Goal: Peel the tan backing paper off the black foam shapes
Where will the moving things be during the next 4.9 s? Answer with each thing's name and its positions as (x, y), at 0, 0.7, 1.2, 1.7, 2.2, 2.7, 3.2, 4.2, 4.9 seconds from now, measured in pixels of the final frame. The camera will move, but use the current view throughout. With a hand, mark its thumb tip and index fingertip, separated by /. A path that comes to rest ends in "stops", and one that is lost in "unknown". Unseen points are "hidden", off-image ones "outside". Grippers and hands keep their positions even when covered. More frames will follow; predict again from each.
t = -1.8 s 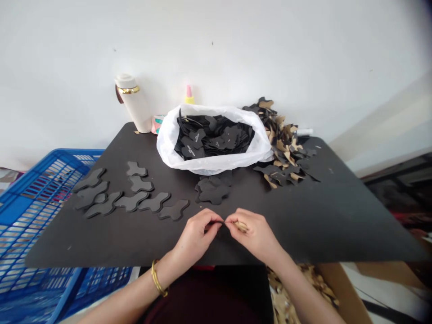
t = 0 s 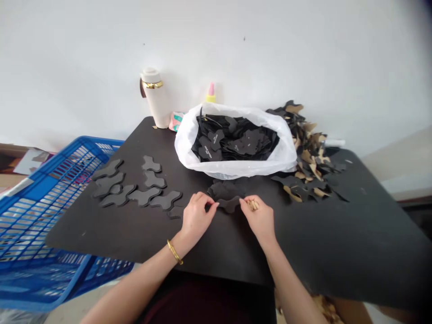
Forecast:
black foam shape: (229, 204) (227, 202) (218, 233) (217, 234) (223, 236) (202, 225) (209, 224) (222, 223) (222, 223)
black foam shape: hidden hidden hidden hidden (300, 194) (300, 192) (283, 209) (267, 238) (263, 241)
bunch of tan backing paper: (253, 206) (247, 201) (239, 233) (237, 229) (280, 221) (306, 202) (293, 244) (291, 246) (281, 246)
left hand: (214, 203)/(213, 207) (215, 199)/(213, 203) (202, 230)/(199, 235) (202, 230)/(199, 230) (236, 272)/(246, 241) (206, 247)/(223, 233) (237, 228)/(245, 227) (254, 234)/(260, 224) (249, 234)/(256, 226)
right hand: (241, 200)/(244, 204) (238, 197)/(241, 200) (231, 230)/(235, 235) (227, 229)/(238, 232) (267, 212)/(265, 216) (296, 199)/(298, 198) (291, 217)/(293, 226) (275, 236)/(268, 236) (268, 239)/(262, 242)

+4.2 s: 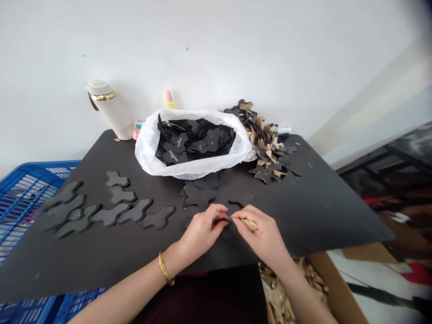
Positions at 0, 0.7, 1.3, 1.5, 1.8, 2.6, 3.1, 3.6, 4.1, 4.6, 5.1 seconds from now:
black foam shape: (228, 222) (225, 226) (224, 236) (220, 236) (205, 223) (198, 216) (200, 201) (201, 199) (200, 201) (196, 222) (195, 221)
bunch of tan backing paper: (250, 224) (244, 227) (241, 223) (245, 223) (241, 230) (226, 225) (223, 199) (223, 198) (224, 200) (217, 216) (226, 214)
left hand: (224, 222)/(227, 212) (220, 223)/(224, 215) (211, 244)/(218, 249) (204, 243)/(205, 247) (189, 221)/(188, 222) (185, 217)/(184, 218) (189, 204)/(188, 205) (188, 200)/(188, 203) (189, 203)/(187, 207) (184, 224)/(179, 228) (209, 244)/(215, 216)
right hand: (237, 219)/(233, 221) (233, 223)/(230, 228) (240, 206)/(237, 210) (247, 205)/(249, 211) (230, 222)/(231, 215) (214, 216)/(218, 216) (212, 194)/(217, 198) (212, 194)/(216, 198) (213, 197)/(217, 201) (210, 216)/(215, 220) (219, 213)/(224, 220)

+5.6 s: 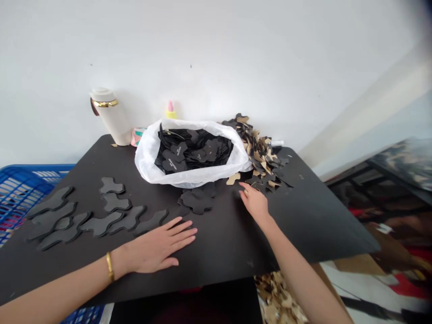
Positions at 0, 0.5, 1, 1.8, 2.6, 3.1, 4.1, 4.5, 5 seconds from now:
black foam shape: (177, 236) (129, 214) stops
black foam shape: (177, 234) (129, 212) (128, 209) stops
black foam shape: (234, 178) (233, 182) (215, 232) (213, 240) (208, 242) (201, 240) (204, 246) (209, 239) (202, 225)
bunch of tan backing paper: (226, 226) (229, 230) (232, 233) (229, 242) (227, 232) (217, 243) (230, 235) (231, 257) (222, 239)
thick black foam shape: (151, 222) (119, 196) stops
left hand: (179, 261)/(199, 239) (137, 231)/(156, 216) (209, 224)/(210, 221) (206, 239)/(213, 235) (196, 256)/(199, 260) (193, 260)/(200, 263) (193, 260)/(196, 263) (190, 234)/(188, 237) (189, 225)/(187, 227)
right hand: (242, 192)/(240, 185) (238, 188)/(235, 186) (221, 228)/(217, 226) (215, 238)/(217, 242) (228, 214)/(228, 219) (211, 237)/(204, 238) (225, 225)/(226, 229) (223, 238)/(230, 244) (214, 221)/(217, 224)

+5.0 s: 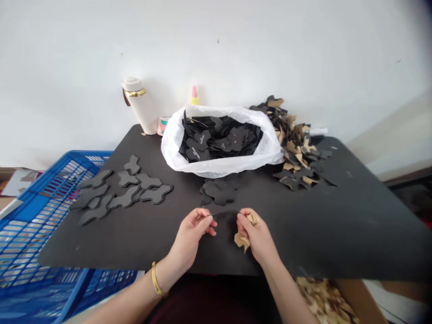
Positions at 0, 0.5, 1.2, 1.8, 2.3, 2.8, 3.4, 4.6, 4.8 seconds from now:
black foam shape: (225, 216) (221, 197) (221, 198) (215, 231) (219, 234) (187, 227) (166, 208) stops
black foam shape: hidden hidden hidden hidden (286, 177) (289, 175) (235, 225) (229, 230) (229, 237)
bunch of tan backing paper: (245, 233) (242, 207) (242, 208) (239, 231) (248, 222) (250, 231) (253, 246) (247, 245) (246, 249)
left hand: (212, 215)/(210, 217) (208, 192)/(208, 195) (207, 195)/(208, 197) (200, 228)/(195, 231) (225, 264)/(239, 237) (192, 242)/(211, 231) (229, 221)/(230, 221) (221, 233)/(224, 221) (222, 238)/(232, 233)
right hand: (237, 213)/(240, 217) (234, 194)/(236, 200) (235, 197)/(237, 204) (229, 227)/(235, 232) (243, 223)/(249, 221) (293, 183)/(292, 180) (243, 225)/(239, 224) (233, 234)/(233, 242) (232, 238)/(232, 243)

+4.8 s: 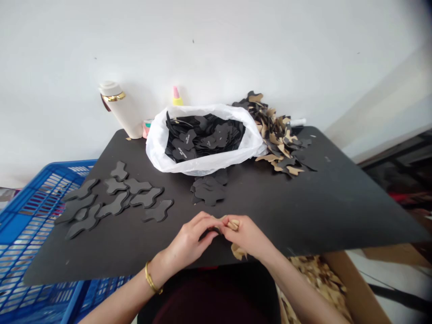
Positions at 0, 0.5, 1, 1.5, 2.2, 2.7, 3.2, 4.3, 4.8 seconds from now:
black foam shape: (217, 229) (220, 235) (220, 232) (212, 221) (209, 196) (210, 196) (204, 224) (202, 233) (202, 235)
bunch of tan backing paper: (236, 238) (235, 227) (242, 222) (238, 231) (231, 204) (230, 199) (230, 223) (236, 246) hidden
left hand: (213, 232)/(221, 226) (207, 243)/(215, 247) (205, 244)/(209, 250) (198, 227)/(196, 232) (197, 194)/(198, 195) (199, 193)/(199, 195) (191, 220)/(192, 223) (216, 253)/(216, 224) (218, 250)/(222, 226)
right hand: (223, 230)/(223, 235) (230, 213)/(230, 218) (248, 199)/(248, 208) (229, 215)/(226, 207) (219, 195)/(224, 199) (220, 194)/(224, 198) (219, 218)/(221, 222) (225, 223)/(221, 222) unknown

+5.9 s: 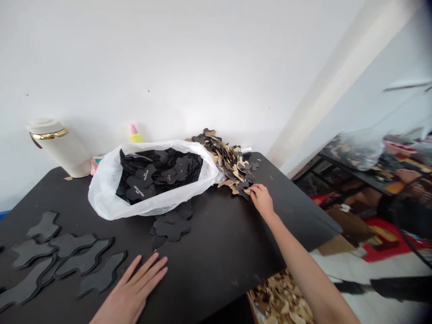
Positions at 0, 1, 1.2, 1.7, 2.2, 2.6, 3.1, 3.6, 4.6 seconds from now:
black foam shape: (140, 277) (118, 266) stops
black foam shape: (244, 190) (188, 278) (188, 279) (186, 273) (190, 277) (176, 279) (176, 264) (174, 235) (172, 255)
tan backing paper piece: hidden hidden hidden hidden (193, 256) (215, 237) hidden hidden hidden
left hand: (140, 287)/(169, 269) (181, 261)/(187, 250) (179, 259)/(182, 248) (176, 267)/(181, 249) (178, 293)/(185, 300) (166, 287)/(164, 294) (154, 270)/(154, 273) (157, 236)/(156, 238) (150, 258)/(150, 262)
right hand: (253, 192)/(249, 190) (195, 255)/(189, 257) (193, 260)/(186, 257) (192, 263)/(187, 270) (196, 247)/(195, 254) (213, 231)/(212, 234) (189, 271)/(192, 273) (185, 228)/(190, 235) (184, 248)/(191, 256)

